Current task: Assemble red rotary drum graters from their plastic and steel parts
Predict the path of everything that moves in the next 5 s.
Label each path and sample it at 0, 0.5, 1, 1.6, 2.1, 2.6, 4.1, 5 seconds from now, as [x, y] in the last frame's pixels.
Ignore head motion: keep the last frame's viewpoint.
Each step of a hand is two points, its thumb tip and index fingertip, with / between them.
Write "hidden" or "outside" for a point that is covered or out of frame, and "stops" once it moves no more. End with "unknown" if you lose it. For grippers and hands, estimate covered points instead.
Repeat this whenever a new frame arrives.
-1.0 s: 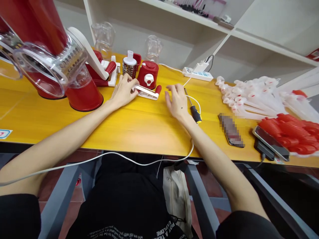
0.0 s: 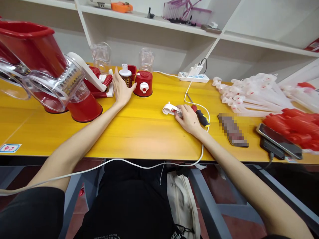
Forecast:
steel grating drum with white cap: [126, 78] [126, 79] [127, 107] [116, 106] stops
red grater base with white knob: [144, 84] [144, 84] [144, 84] [142, 84] [140, 107] stops
red hollow food pusher: [132, 71] [132, 71] [132, 71] [132, 71] [132, 71] [127, 72] [124, 93] [124, 93]
clear plastic drum housing: [146, 60] [146, 60] [146, 60] [146, 60] [146, 60] [146, 60] [145, 64] [157, 82]
left hand: [137, 84]/[121, 70] [131, 86]/[123, 73] [131, 114]/[122, 97] [123, 114]/[110, 97] [122, 114]/[110, 96] [118, 124]/[106, 100] [116, 120]/[108, 103] [112, 122]/[103, 103]
right hand: [175, 114]/[174, 109] [175, 114]/[176, 110] [176, 117]/[176, 108] [135, 81]/[148, 71] [132, 106]/[146, 93] [131, 75]/[132, 74] [138, 62]/[140, 50] [158, 77]/[163, 64]

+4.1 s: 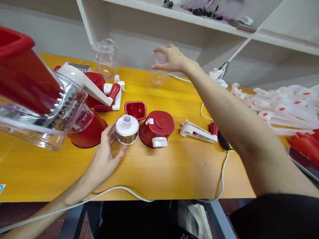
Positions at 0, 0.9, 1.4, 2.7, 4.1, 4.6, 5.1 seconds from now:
white crank handle with red knob: [199, 132] [199, 132] [196, 130] [173, 177] [170, 176] [172, 180] [172, 184]
clear plastic drum housing: [160, 68] [178, 96] stops
left hand: [127, 146]/[117, 124] [123, 152]/[112, 126] [142, 181]/[148, 179] [159, 192]/[151, 170] [156, 182]/[155, 168] [155, 184]/[156, 170] [157, 189]/[161, 179]
right hand: [153, 66]/[156, 49] [192, 101]/[195, 78] [199, 136]/[198, 129] [209, 174]/[190, 163] [194, 188]/[187, 178] [211, 189]/[192, 185] [204, 186]/[197, 183]

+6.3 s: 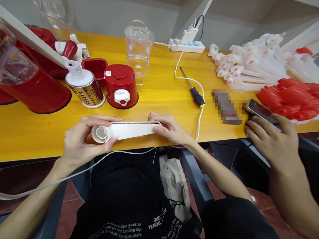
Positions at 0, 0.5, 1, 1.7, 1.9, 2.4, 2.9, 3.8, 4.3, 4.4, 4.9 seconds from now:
white crank handle with red knob: [127, 131] [136, 130] [136, 129] [130, 128] [130, 128] [136, 130] [135, 130] [139, 121] [139, 124] stops
left hand: [117, 140]/[112, 127] [146, 135]/[150, 125] [146, 133]/[143, 124] [145, 131]/[138, 120] [146, 132]/[138, 121] [149, 135]/[139, 126] [147, 135]/[141, 123] [129, 130]/[121, 106] [131, 132]/[124, 116] [131, 132]/[124, 115] [131, 129]/[124, 114]
right hand: [152, 128]/[154, 132] [150, 130]/[150, 132] [151, 128]/[150, 132] [153, 133]/[152, 132] [153, 133]/[151, 132] [151, 127]/[152, 131] [151, 130]/[151, 131] [163, 124]/[165, 126] [156, 129]/[159, 127] stops

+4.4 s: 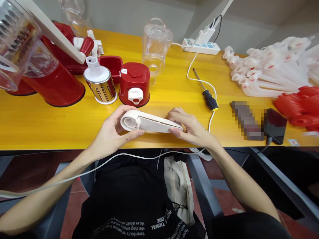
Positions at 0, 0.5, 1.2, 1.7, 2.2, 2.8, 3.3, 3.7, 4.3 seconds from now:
white crank handle with red knob: [152, 123] [151, 123] [151, 125] [157, 116] [157, 122] [156, 120] [155, 119] [155, 119] [159, 119]
left hand: [145, 131]/[138, 113] [146, 128]/[138, 112] [145, 127]/[138, 115] [151, 129]/[149, 97] [146, 128]/[155, 118] [149, 129]/[147, 115] [139, 120]/[137, 118] [140, 116]/[138, 116] [149, 131]/[145, 111]
right hand: [168, 130]/[170, 128] [168, 131]/[170, 129] [169, 133]/[171, 131] [178, 114]/[179, 123] [172, 117]/[176, 123] [171, 118]/[177, 126] [169, 124]/[175, 129] [164, 122]/[171, 128] [172, 112]/[178, 121]

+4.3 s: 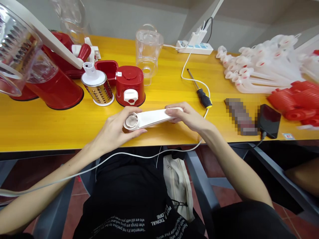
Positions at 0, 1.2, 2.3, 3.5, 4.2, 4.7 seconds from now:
white crank handle with red knob: [153, 118] [140, 125] [147, 123] [145, 129] [151, 127] [153, 128]
left hand: [143, 130]/[139, 110] [144, 134]/[139, 125] [146, 134]/[139, 120] [148, 128]/[146, 134] [147, 129]/[144, 129] [135, 126]/[145, 126]
right hand: [164, 111]/[172, 119] [146, 120]/[146, 122] [157, 128]/[146, 119] [154, 130]/[143, 121] [155, 133]/[153, 123] [154, 128]/[154, 122]

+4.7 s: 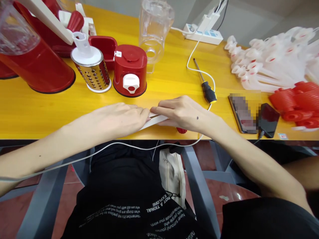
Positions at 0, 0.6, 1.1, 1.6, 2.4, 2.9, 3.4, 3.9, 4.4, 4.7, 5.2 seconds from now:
white crank handle with red knob: [154, 121] [150, 124] [150, 122] [149, 115] [147, 113] [150, 114] [154, 120] [158, 105] [159, 115] [166, 122] [181, 74]
left hand: [135, 117]/[145, 118] [144, 119]/[138, 122] [146, 128]/[149, 115] [144, 106]/[144, 118] [147, 122]/[141, 109] [143, 125]/[139, 110] [143, 126]/[138, 121] [150, 125]/[148, 96] [147, 127]/[148, 115] [152, 132]/[152, 117] [122, 110]/[123, 94]
right hand: [155, 121]/[155, 114] [155, 123]/[153, 114] [159, 124]/[155, 111] [166, 113]/[154, 104] [155, 120]/[156, 111] [159, 123]/[161, 114] [165, 124]/[168, 119] [185, 86]/[184, 108] [172, 110]/[177, 124] [179, 123]/[172, 128] [182, 85]/[184, 86]

